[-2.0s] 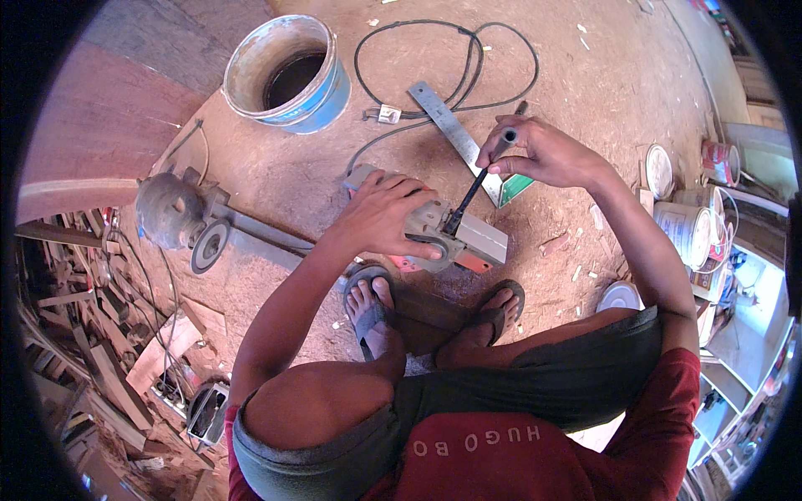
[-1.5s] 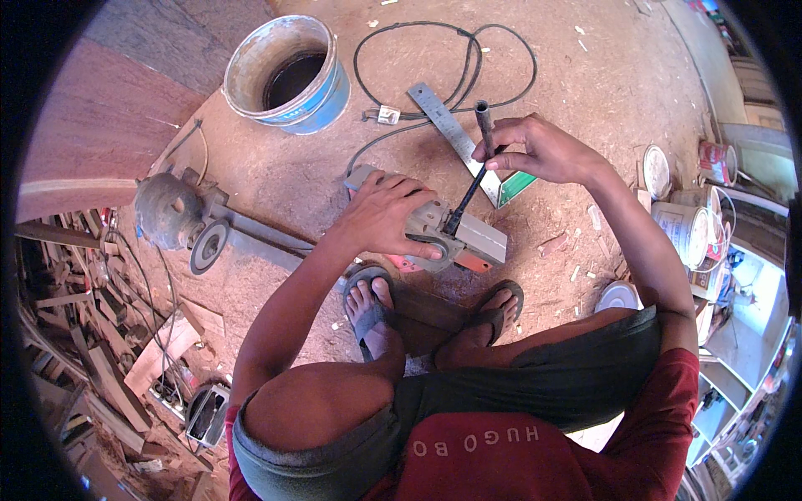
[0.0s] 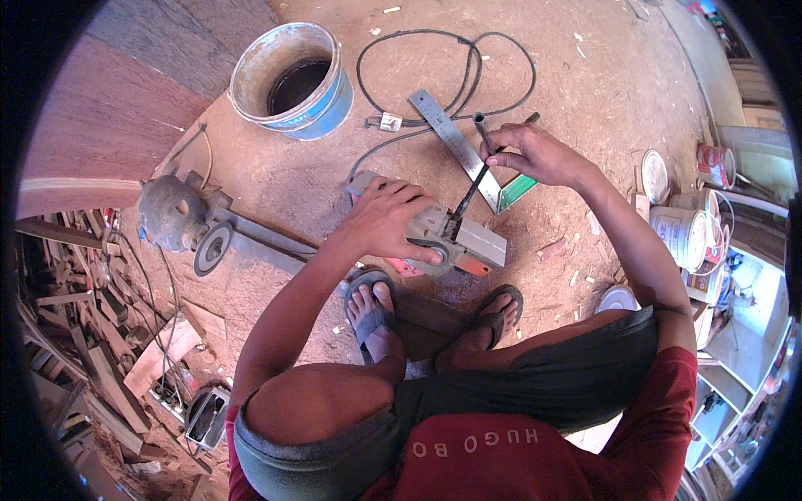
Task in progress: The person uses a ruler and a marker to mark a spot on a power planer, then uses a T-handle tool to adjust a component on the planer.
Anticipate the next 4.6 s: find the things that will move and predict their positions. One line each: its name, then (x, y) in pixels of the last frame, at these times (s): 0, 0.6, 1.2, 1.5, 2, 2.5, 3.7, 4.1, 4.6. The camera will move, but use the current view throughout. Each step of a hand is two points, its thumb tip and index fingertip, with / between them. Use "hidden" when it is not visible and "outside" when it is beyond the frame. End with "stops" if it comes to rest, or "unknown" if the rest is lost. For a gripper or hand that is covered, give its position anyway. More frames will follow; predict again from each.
right hand: (489, 164)/(489, 156) (491, 162)/(485, 150) (480, 151)/(484, 146) (478, 146)/(486, 139) (478, 139)/(490, 132) (495, 152)/(496, 135) (488, 175)/(488, 169) (485, 167)/(489, 160) (476, 166)/(487, 150)

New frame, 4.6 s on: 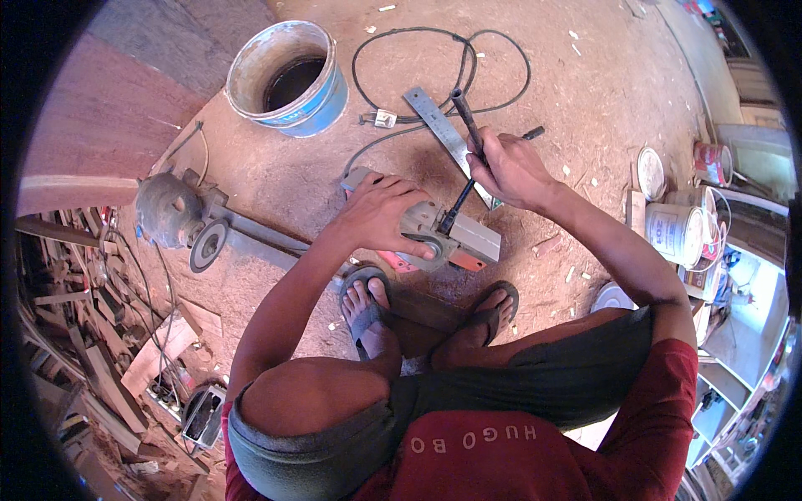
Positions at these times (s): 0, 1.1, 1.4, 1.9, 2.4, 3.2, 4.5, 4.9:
right hand: (470, 161)/(481, 145) (464, 156)/(476, 133) (483, 141)/(492, 128) (474, 157)/(488, 149) (471, 152)/(481, 138) (464, 148)/(473, 123) (474, 167)/(485, 162) (476, 173)/(457, 158)

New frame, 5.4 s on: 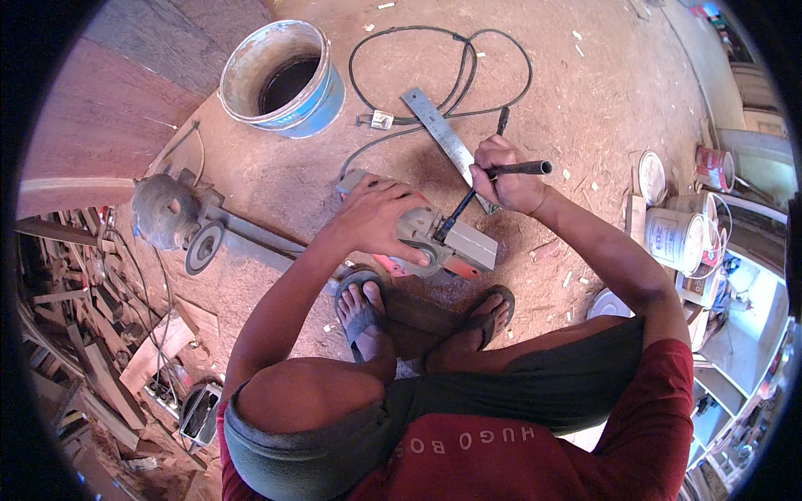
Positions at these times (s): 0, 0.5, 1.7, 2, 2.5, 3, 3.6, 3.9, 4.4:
black three-way socket wrench: (486, 172) (483, 168) (490, 161) (486, 157) (483, 152) (482, 150) (552, 148) (562, 163) (559, 166)
small metal bolt: hidden hidden hidden hidden hidden hidden (366, 125) (360, 124) (438, 204)
left hand: (420, 264)/(423, 206) (419, 268)/(423, 206) (415, 262)/(425, 204) (419, 266)/(422, 205) (420, 267)/(421, 205) (419, 267)/(422, 205) (359, 131)/(360, 123) (356, 128)/(350, 124) (448, 217)/(450, 206)
right hand: (471, 167)/(481, 164) (467, 170)/(479, 158) (474, 158)/(486, 146) (479, 155)/(482, 138) (468, 153)/(477, 126) (466, 150)/(476, 129) (542, 139)/(554, 130) (554, 151)/(567, 145) (550, 153)/(563, 146)

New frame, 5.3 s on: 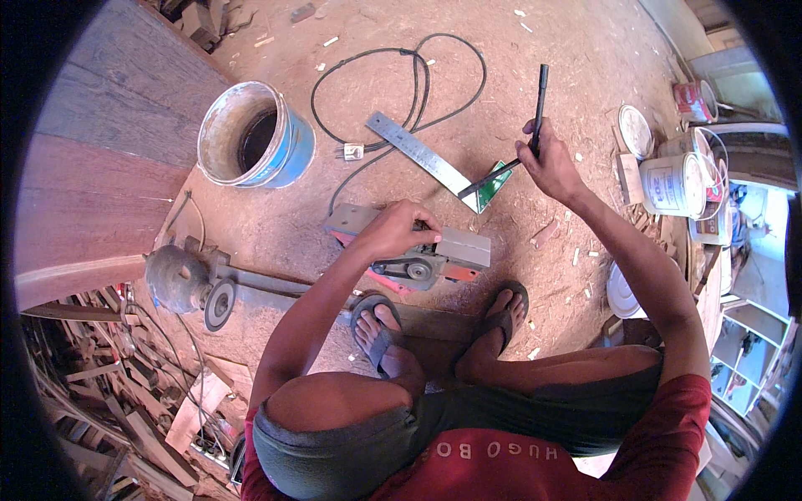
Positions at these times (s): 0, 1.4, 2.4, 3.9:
black three-way socket wrench: (531, 153) (504, 162) (474, 158) (448, 169)
left hand: (436, 239)/(434, 232) (433, 239)/(435, 229) (433, 239)/(439, 204) (416, 280)/(421, 212)
right hand: (519, 142)/(529, 129) (489, 157)/(497, 138) (457, 157)/(459, 134) (417, 184)/(429, 187)

